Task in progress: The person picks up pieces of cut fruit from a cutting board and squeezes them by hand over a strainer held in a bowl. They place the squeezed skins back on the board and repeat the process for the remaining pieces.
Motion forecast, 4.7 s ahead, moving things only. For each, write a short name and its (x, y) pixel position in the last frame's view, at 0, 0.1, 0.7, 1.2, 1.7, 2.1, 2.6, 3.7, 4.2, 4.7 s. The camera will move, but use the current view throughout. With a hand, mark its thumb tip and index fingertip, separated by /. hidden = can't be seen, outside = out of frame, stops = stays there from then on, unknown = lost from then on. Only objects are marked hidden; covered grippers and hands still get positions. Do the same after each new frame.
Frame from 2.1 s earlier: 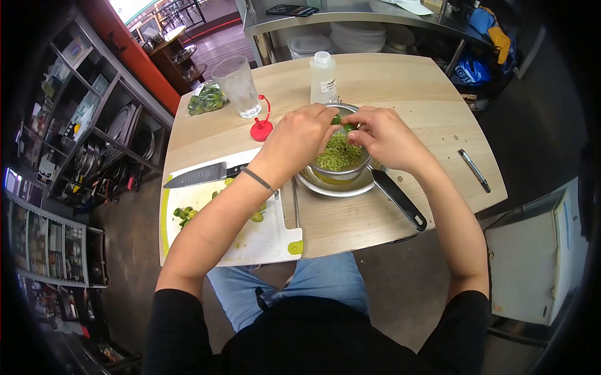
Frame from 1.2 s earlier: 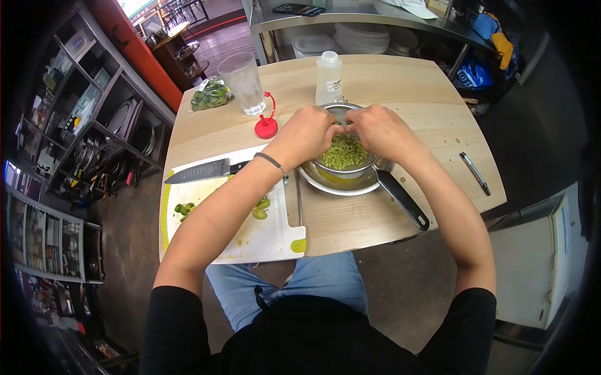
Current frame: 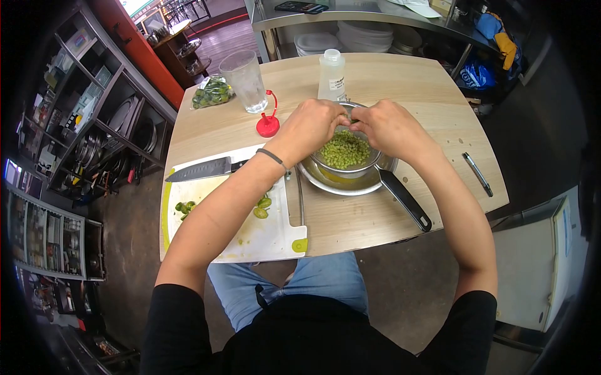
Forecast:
small green citrus half: hidden hidden hidden hidden (359, 125) (354, 119) (354, 137) hidden hidden hidden
small green citrus half: hidden hidden hidden hidden hidden hidden hidden (198, 216) (210, 207) (222, 218)
left hand: (343, 118)/(342, 114) (342, 118)/(342, 113) (345, 108)/(348, 105) (345, 115)/(341, 109) (341, 124)/(337, 119) (333, 125)/(340, 122) (337, 135)/(335, 129) (200, 225)/(198, 216) (209, 211)/(206, 205) (219, 222)/(222, 214)
right hand: (354, 125)/(358, 120) (356, 123)/(358, 120) (359, 114)/(357, 110) (357, 117)/(360, 111) (357, 122)/(359, 116) (363, 120)/(360, 117) (355, 131)/(358, 128) (212, 243)/(212, 233) (235, 233)/(230, 230) (258, 231)/(255, 224)

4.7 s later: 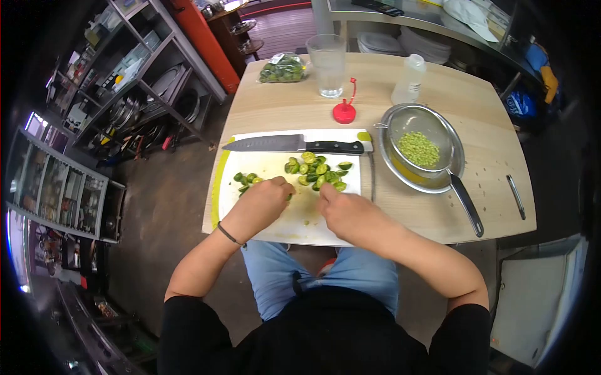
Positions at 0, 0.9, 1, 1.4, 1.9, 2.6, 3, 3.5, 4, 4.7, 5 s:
small green citrus half: (289, 196) (424, 129) hidden hidden hidden (422, 134) (424, 133) hidden hidden hidden hidden
left hand: (285, 199)/(290, 192) (422, 133)/(423, 125) (420, 134)/(419, 128) (421, 124)/(424, 124) (428, 122)/(432, 118) (424, 140)/(424, 129) (425, 136)/(424, 128) (421, 133)/(425, 132) (415, 130)/(422, 130) stops
right hand: (331, 214)/(329, 206) (442, 133)/(439, 130) (441, 133)/(438, 130) (441, 134)/(438, 128) (443, 132)/(442, 126) (438, 141)/(437, 133) (437, 141)/(435, 133) (435, 139)/(435, 133) (437, 136)/(437, 134) stops

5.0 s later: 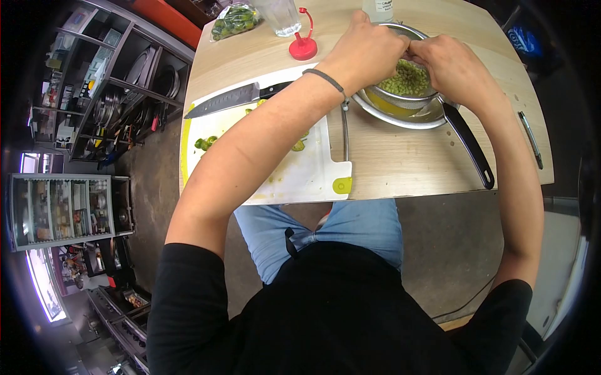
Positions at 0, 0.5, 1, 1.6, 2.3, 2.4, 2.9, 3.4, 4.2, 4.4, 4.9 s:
small green citrus half: hidden hidden hidden (208, 144) (232, 106) (255, 74) (416, 45) hidden hidden hidden (391, 29)
small green citrus half: hidden hidden hidden hidden (241, 121) (291, 72) (429, 48) (426, 59) (399, 16) (402, 25) (407, 45)
left hand: (389, 57)/(396, 55) (389, 48)/(394, 50) (256, 83)/(251, 81) (204, 134)/(205, 129) (229, 116)/(222, 109) (255, 79)/(246, 73) (411, 48)/(407, 33) (423, 64)/(418, 46) (418, 50)/(405, 31) (410, 38)/(399, 22) (396, 34)/(392, 18)
right hand: (423, 54)/(415, 50) (422, 56)/(416, 51) (312, 76)/(311, 73) (232, 148)/(230, 135) (245, 128)/(241, 112) (291, 80)/(284, 62) (428, 53)/(419, 35) (420, 65)/(420, 45) (396, 18)/(393, 17) (399, 12)/(394, 14) (404, 41)/(405, 39)

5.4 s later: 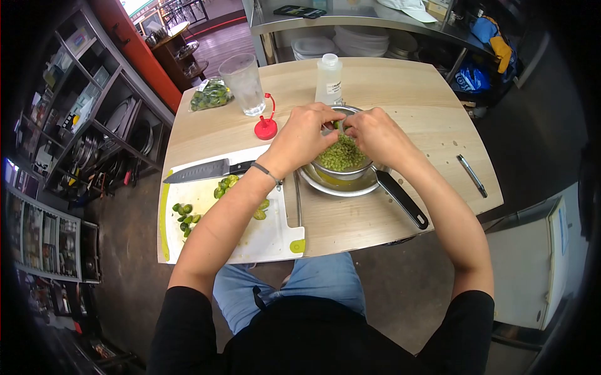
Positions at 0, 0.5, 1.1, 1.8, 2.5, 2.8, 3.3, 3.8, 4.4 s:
left hand: (335, 131)/(340, 114) (341, 123)/(344, 110) (346, 124)/(350, 109) (339, 128)/(339, 124) (338, 124)/(337, 123) (341, 125)/(341, 124) (338, 121)/(340, 119) (340, 120)/(338, 113) (312, 115)/(313, 104)
right hand: (355, 129)/(346, 123) (352, 121)/(346, 118) (352, 119)/(351, 124) (351, 126)/(350, 125) (355, 126)/(356, 125) (359, 126)/(356, 125) (355, 124)/(353, 122) (352, 125)/(353, 119) (316, 122)/(312, 110)

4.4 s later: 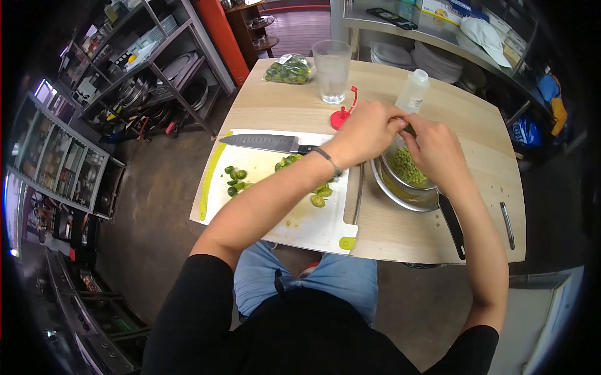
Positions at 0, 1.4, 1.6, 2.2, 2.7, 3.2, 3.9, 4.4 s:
small green citrus half: hidden (230, 169) (230, 169) (230, 166) (304, 128) (415, 146) hidden hidden
small green citrus half: hidden (238, 174) (235, 175) (254, 167) (332, 128) (428, 154) hidden hidden
left hand: (404, 123)/(406, 113) (231, 172)/(232, 162) (228, 171)/(231, 164) (232, 171)/(233, 160) (305, 135)/(311, 118) (410, 146)/(415, 139) (410, 143)/(412, 142) (410, 136)/(417, 134)
right hand: (405, 131)/(405, 119) (241, 181)/(240, 167) (240, 176)/(233, 166) (254, 171)/(246, 161) (335, 138)/(330, 125) (433, 158)/(426, 149) (433, 161)/(428, 151) (429, 150)/(429, 144)

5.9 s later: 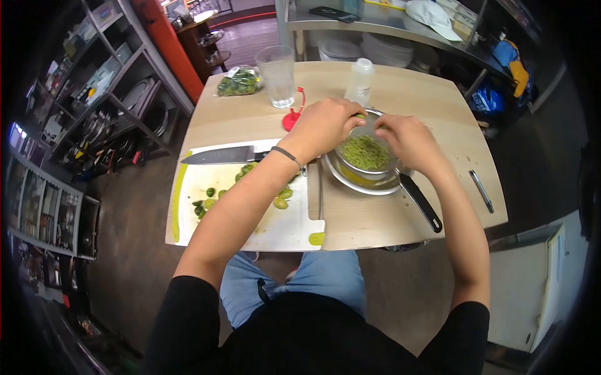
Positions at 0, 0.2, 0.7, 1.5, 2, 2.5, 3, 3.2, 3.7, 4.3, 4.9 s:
small green citrus half: (361, 116) (287, 114) (236, 174) hidden hidden hidden hidden hidden hidden hidden hidden
small green citrus half: hidden (353, 134) (263, 170) hidden hidden hidden hidden hidden hidden hidden hidden
small green citrus half: hidden hidden (208, 193) (208, 190) (283, 140) (363, 135) (365, 131) (366, 129) (368, 125) hidden hidden
small green citrus half: (223, 194) (223, 194) (223, 194) (260, 176) (377, 139) (377, 137) (377, 136) (380, 134) (375, 129) hidden hidden
left hand: (359, 121)/(358, 111) (292, 115)/(290, 107) (228, 163)/(230, 159) (210, 193)/(213, 182) (283, 147)/(289, 134) (362, 138)/(366, 128) (356, 132)/(359, 132) (357, 130)/(359, 130) (359, 128)/(365, 123) (361, 122)/(371, 120) (371, 118)/(366, 113)
right hand: (379, 137)/(380, 133) (349, 135)/(351, 128) (263, 174)/(265, 165) (264, 179)/(254, 168) (388, 142)/(373, 133) (387, 139)/(380, 134) (378, 137)/(378, 131) (381, 137)/(379, 129) (380, 133)/(379, 128) (385, 129)/(382, 129) (385, 124)/(385, 122)

